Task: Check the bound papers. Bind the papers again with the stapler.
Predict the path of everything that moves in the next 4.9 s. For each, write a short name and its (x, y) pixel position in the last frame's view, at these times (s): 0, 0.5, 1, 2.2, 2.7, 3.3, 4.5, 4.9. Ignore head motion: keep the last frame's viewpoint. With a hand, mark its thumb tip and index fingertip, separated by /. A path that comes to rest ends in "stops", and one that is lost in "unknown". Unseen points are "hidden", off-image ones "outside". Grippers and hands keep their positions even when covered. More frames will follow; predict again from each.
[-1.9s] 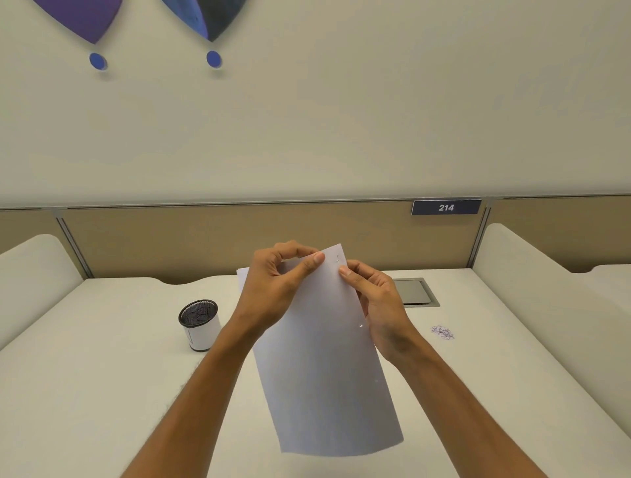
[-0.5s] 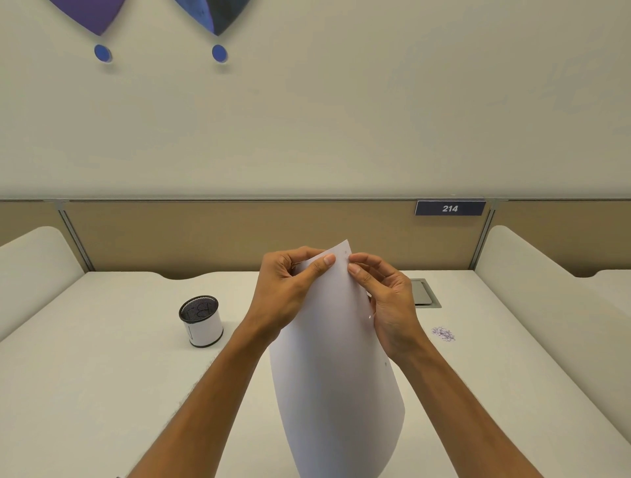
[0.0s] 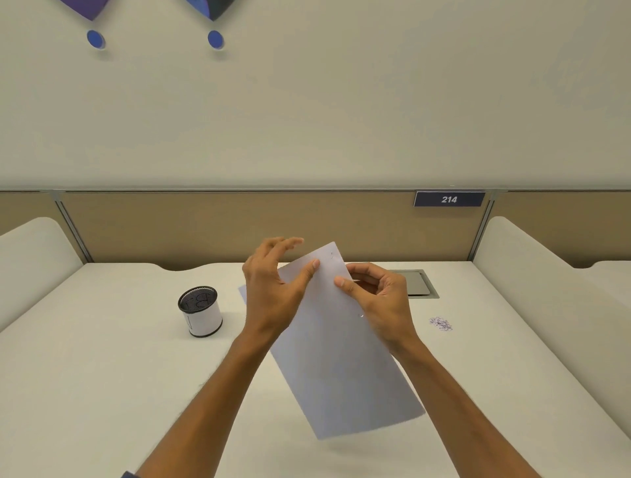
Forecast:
stack of printed white papers: (330, 347) (332, 328) (330, 339) (308, 378) (319, 394) (319, 399) (322, 419) (318, 420)
small silver and yellow stapler: hidden hidden hidden (351, 320) (351, 320) (348, 312) (327, 343) (325, 342)
left hand: (314, 261)/(304, 245) (377, 342)/(320, 297) (295, 308)/(311, 302) (280, 354)/(286, 349) (290, 359)/(283, 352) (301, 349)/(274, 340) (308, 361)/(294, 352) (308, 360)/(296, 343)
right hand: (336, 279)/(340, 271) (323, 284)/(329, 279) (354, 292)/(367, 280) (370, 339)/(367, 340) (352, 347)/(358, 345) (343, 311)/(354, 318) (328, 339)/(328, 338) (322, 340)/(330, 348)

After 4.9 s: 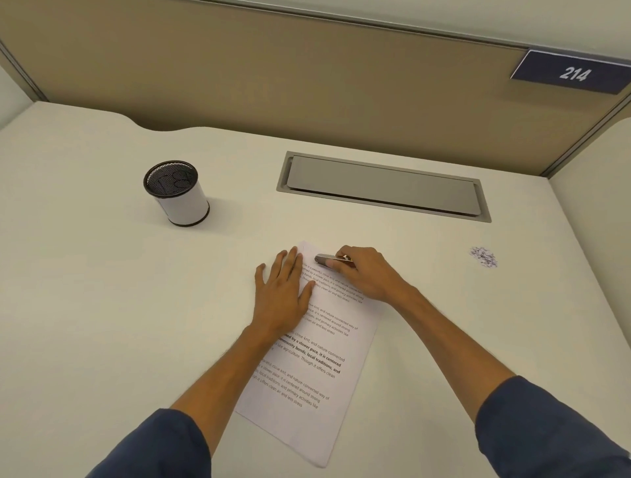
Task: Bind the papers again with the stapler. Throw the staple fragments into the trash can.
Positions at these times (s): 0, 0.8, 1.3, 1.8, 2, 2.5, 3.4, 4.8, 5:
stack of printed white papers: (312, 345) (292, 347) (294, 346) (293, 346) (295, 346) (302, 345) (307, 345) (329, 349) (329, 349)
small silver and yellow stapler: (334, 260) (328, 253) (325, 251) (325, 248) (327, 247) (324, 246) (349, 231) stops
left hand: (310, 281)/(297, 253) (309, 281)/(305, 250) (310, 268)/(307, 239) (312, 269)/(308, 241) (311, 268)/(307, 242) (309, 270)/(303, 252) (308, 270)/(301, 251) (317, 275)/(301, 255) (314, 280)/(296, 260)
right hand: (331, 259)/(339, 267) (330, 251)/(332, 249) (329, 255)/(333, 249) (326, 248)/(332, 251) (326, 246)/(334, 253) (324, 246)/(336, 255) (349, 232)/(350, 232) (336, 227)/(345, 220) (315, 251)/(315, 251)

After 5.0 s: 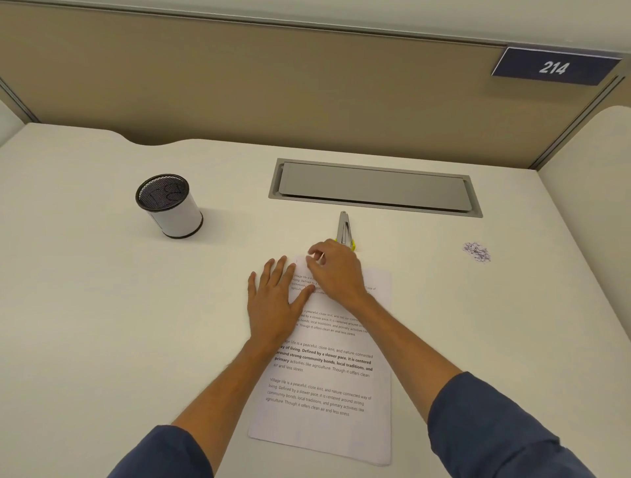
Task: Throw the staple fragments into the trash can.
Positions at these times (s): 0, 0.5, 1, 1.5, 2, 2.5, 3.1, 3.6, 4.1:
stack of printed white papers: (325, 355) (325, 355) (325, 356) (330, 363) (327, 359) (341, 360) (341, 355) (350, 363) (336, 347)
left hand: (309, 284)/(291, 266) (304, 288)/(289, 265) (290, 256)/(294, 257) (297, 256)/(302, 259) (298, 251)/(300, 262) (297, 256)/(299, 267) (298, 251)/(306, 262) (299, 258)/(303, 270) (282, 248)/(285, 259)
right hand: (309, 256)/(309, 255) (297, 257)/(301, 261) (297, 261)/(295, 268) (305, 260)/(307, 266) (306, 258)/(305, 268) (305, 259)/(306, 265) (308, 256)/(308, 259) (335, 249)/(333, 250) (468, 258)/(462, 260)

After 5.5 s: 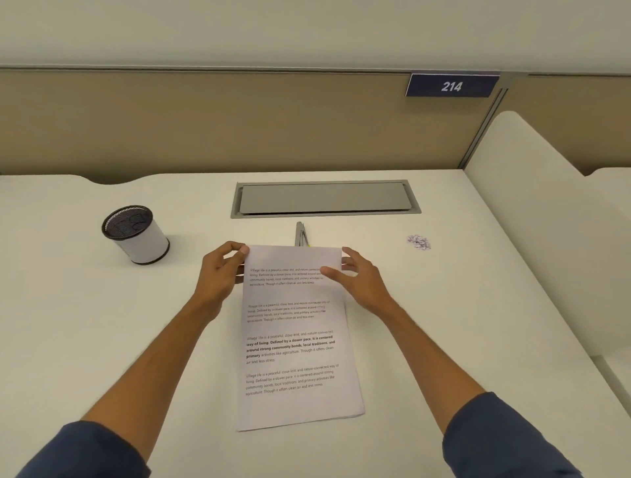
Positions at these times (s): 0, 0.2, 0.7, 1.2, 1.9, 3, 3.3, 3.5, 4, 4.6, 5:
stack of printed white papers: (298, 333) (282, 334) (278, 331) (274, 291) (243, 255) (264, 277) (276, 292) (279, 294) (287, 295) (289, 278) (277, 290)
left hand: (246, 248)/(250, 258) (235, 243)/(240, 253) (238, 266)/(256, 272) (237, 271)/(247, 265) (223, 271)/(222, 259) (199, 287)/(200, 272) (217, 315)/(215, 300) (214, 309)/(217, 298) (222, 263)/(218, 280) (231, 240)/(242, 237) (232, 248)/(246, 251)
right hand: (323, 270)/(340, 251) (322, 272)/(329, 258) (321, 270)/(319, 262) (307, 269)/(302, 271) (315, 308)/(322, 288) (341, 296)/(335, 297) (337, 313)/(336, 308) (338, 308)/(341, 303) (306, 285)/(316, 239) (326, 268)/(320, 263) (323, 270)/(312, 274)

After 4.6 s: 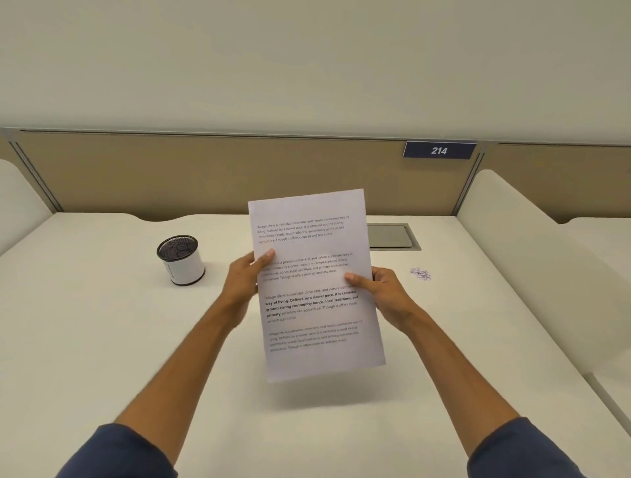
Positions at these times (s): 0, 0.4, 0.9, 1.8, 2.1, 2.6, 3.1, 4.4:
stack of printed white papers: (315, 286) (304, 298) (274, 317) (268, 317) (274, 310) (290, 308) (301, 312) (310, 310)
small silver and yellow stapler: (318, 261) (318, 261) (318, 261) (331, 254) (337, 241) (336, 225) (318, 216) (306, 213)
left hand: (273, 253)/(279, 253) (270, 262)/(280, 266) (243, 283)/(251, 283) (236, 284)/(244, 284) (244, 277)/(252, 279) (262, 267)/(273, 268) (278, 266)/(288, 270) (289, 263)/(298, 265)
right hand: (346, 278)/(340, 275) (342, 282)/(332, 287) (331, 274)/(336, 272) (320, 259)/(331, 261) (336, 236)/(339, 238) (339, 208)/(319, 226) (302, 226)/(306, 220) (289, 223)/(289, 221)

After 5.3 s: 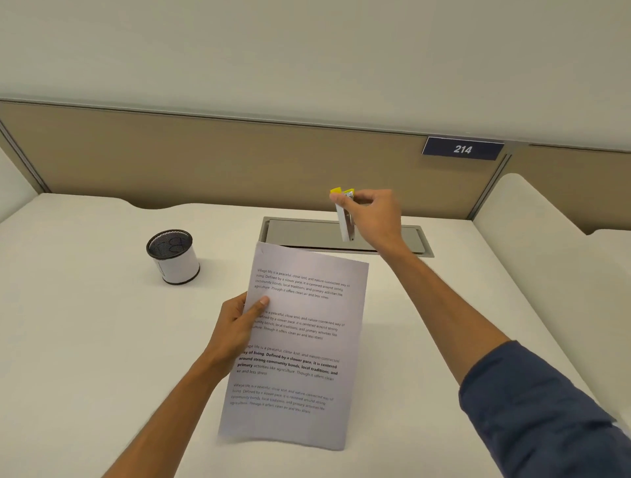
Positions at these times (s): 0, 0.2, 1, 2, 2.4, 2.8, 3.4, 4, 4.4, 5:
stack of printed white papers: (298, 345) (296, 355) (304, 363) (321, 361) (331, 329) (323, 355) (306, 377) (331, 323) (306, 334) (238, 336)
small silver and yellow stapler: (344, 214) (336, 237) (315, 270) hidden hidden hidden hidden hidden hidden (314, 274)
left hand: (267, 298)/(277, 300) (266, 307)/(276, 309) (276, 317)/(285, 316) (313, 308)/(313, 268) (316, 288)/(308, 237) (299, 228)/(297, 225) (286, 206)/(283, 210) (393, 405)/(314, 304) (282, 329)/(296, 317) (190, 332)/(194, 320)
right hand: (333, 192)/(343, 211) (321, 221)/(345, 236) (303, 258)/(326, 259) (310, 268)/(317, 258) (357, 261)/(343, 256) (359, 253)/(339, 245) (375, 266)/(343, 253) (330, 265)/(332, 254) (314, 280)/(320, 259) (286, 327)/(282, 319)

